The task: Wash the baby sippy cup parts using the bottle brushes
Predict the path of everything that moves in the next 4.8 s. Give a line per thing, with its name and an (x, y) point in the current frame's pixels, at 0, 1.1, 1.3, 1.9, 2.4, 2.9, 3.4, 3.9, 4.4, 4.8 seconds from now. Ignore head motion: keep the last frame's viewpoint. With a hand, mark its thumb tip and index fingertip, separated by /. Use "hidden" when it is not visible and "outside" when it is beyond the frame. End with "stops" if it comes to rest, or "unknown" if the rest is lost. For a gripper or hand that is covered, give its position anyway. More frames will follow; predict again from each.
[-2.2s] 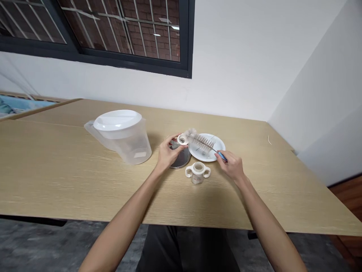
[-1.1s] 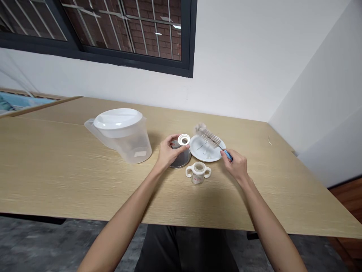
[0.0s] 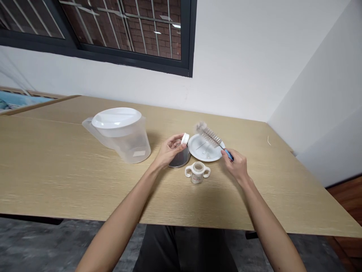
bottle brush with blue handle: (214, 141) (213, 143) (209, 144) (215, 139) (218, 138) (219, 137) (228, 132) (242, 130) stops
white screw ring collar: (185, 139) (185, 140) (184, 139) (183, 138) (177, 135) (176, 149) (176, 151) (176, 151) hidden hidden
left hand: (187, 145)/(185, 135) (187, 147)/(184, 135) (187, 147)/(184, 135) (186, 146)/(184, 136) (181, 140)/(177, 132) (178, 153)/(173, 148) (174, 142)/(172, 145) (194, 137)/(193, 136) (205, 157)/(216, 154) (213, 154)/(216, 145)
right hand: (223, 153)/(222, 151) (223, 156)/(221, 153) (220, 156)/(219, 155) (223, 154)/(223, 151) (225, 152)/(225, 150) (227, 151)/(227, 151) (234, 147)/(233, 148) (244, 144)/(239, 146) stops

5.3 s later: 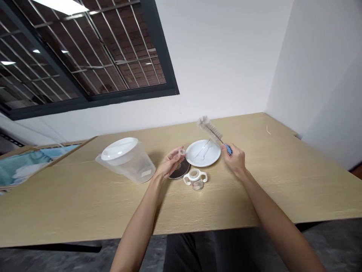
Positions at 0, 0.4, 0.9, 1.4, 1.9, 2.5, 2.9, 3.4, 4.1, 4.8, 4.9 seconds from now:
bottle brush with blue handle: (216, 135) (199, 149) (198, 151) (208, 143) (206, 143) (206, 144) (205, 145) (205, 146) (204, 146) (197, 152) (199, 150)
left hand: (183, 156)/(183, 148) (178, 152)/(180, 153) (176, 152)/(178, 153) (175, 154)/(175, 145) (176, 154)/(177, 149) (177, 155)/(176, 154) (181, 157)/(175, 151) (182, 158)/(179, 152) (180, 156)/(176, 150) (178, 155)/(178, 155) (178, 155)/(178, 155)
right hand: (223, 147)/(223, 149) (210, 159)/(209, 157) (210, 158)/(210, 157) (217, 152)/(217, 152) (216, 154)/(216, 153) (215, 154)/(215, 153) (215, 155)/(215, 154) (215, 155)/(214, 154) (214, 155)/(214, 154) (209, 160)/(209, 157) (210, 160)/(210, 157)

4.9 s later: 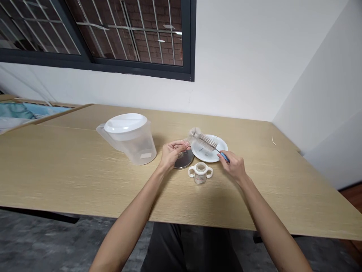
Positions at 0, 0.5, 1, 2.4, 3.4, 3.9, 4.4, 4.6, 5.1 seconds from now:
bottle brush with blue handle: (210, 145) (211, 146) (209, 147) (214, 143) (218, 141) (215, 143) (213, 145) (215, 141) (217, 140)
left hand: (189, 145)/(187, 145) (188, 144)/(187, 144) (188, 145)/(187, 146) (184, 142)/(183, 137) (194, 147)/(190, 143) (187, 144)/(182, 136) (185, 142)/(183, 141) stops
right hand: (220, 157)/(219, 154) (221, 156)/(221, 153) (220, 157)/(219, 154) (225, 152)/(223, 153) (227, 151)/(228, 150) stops

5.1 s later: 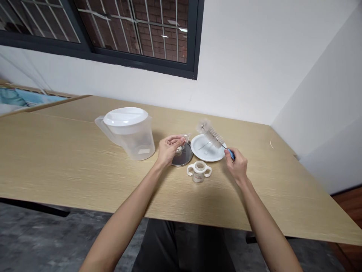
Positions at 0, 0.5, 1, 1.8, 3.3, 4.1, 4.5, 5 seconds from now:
clear silicone spout: (185, 138) (184, 136) (184, 135) (187, 139) (185, 138) (187, 139) (183, 136) (178, 136)
left hand: (186, 139)/(183, 138) (183, 137)/(181, 137) (182, 135)/(182, 133) (188, 142)/(187, 134) (189, 143)/(184, 131) (190, 145)/(185, 136) (186, 140)/(183, 133) (183, 138)/(178, 132)

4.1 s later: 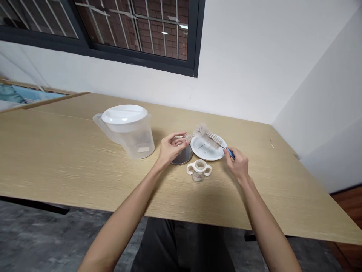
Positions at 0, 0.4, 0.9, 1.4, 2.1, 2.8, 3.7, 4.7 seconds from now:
bottle brush with blue handle: (215, 142) (217, 141) (215, 142) (219, 138) (220, 138) (231, 134) (236, 150) hidden
clear silicone spout: (187, 138) (183, 135) (178, 135) (174, 142) (175, 143) (178, 156) stops
clear straw connector piece: hidden hidden hidden (207, 144) (207, 144) (207, 144) (210, 144) (177, 125)
left hand: (190, 143)/(185, 134) (186, 138)/(183, 132) (183, 137)/(178, 130) (178, 146)/(176, 142) (179, 149)/(178, 145) (179, 137)/(176, 145) (216, 145)/(212, 145) (182, 128)/(178, 127)
right hand: (225, 152)/(225, 150) (226, 151)/(226, 150) (225, 153)/(225, 151) (229, 150)/(229, 149) (229, 151)/(229, 149) (238, 146)/(236, 147) (238, 155)/(237, 154) (221, 131)/(225, 133)

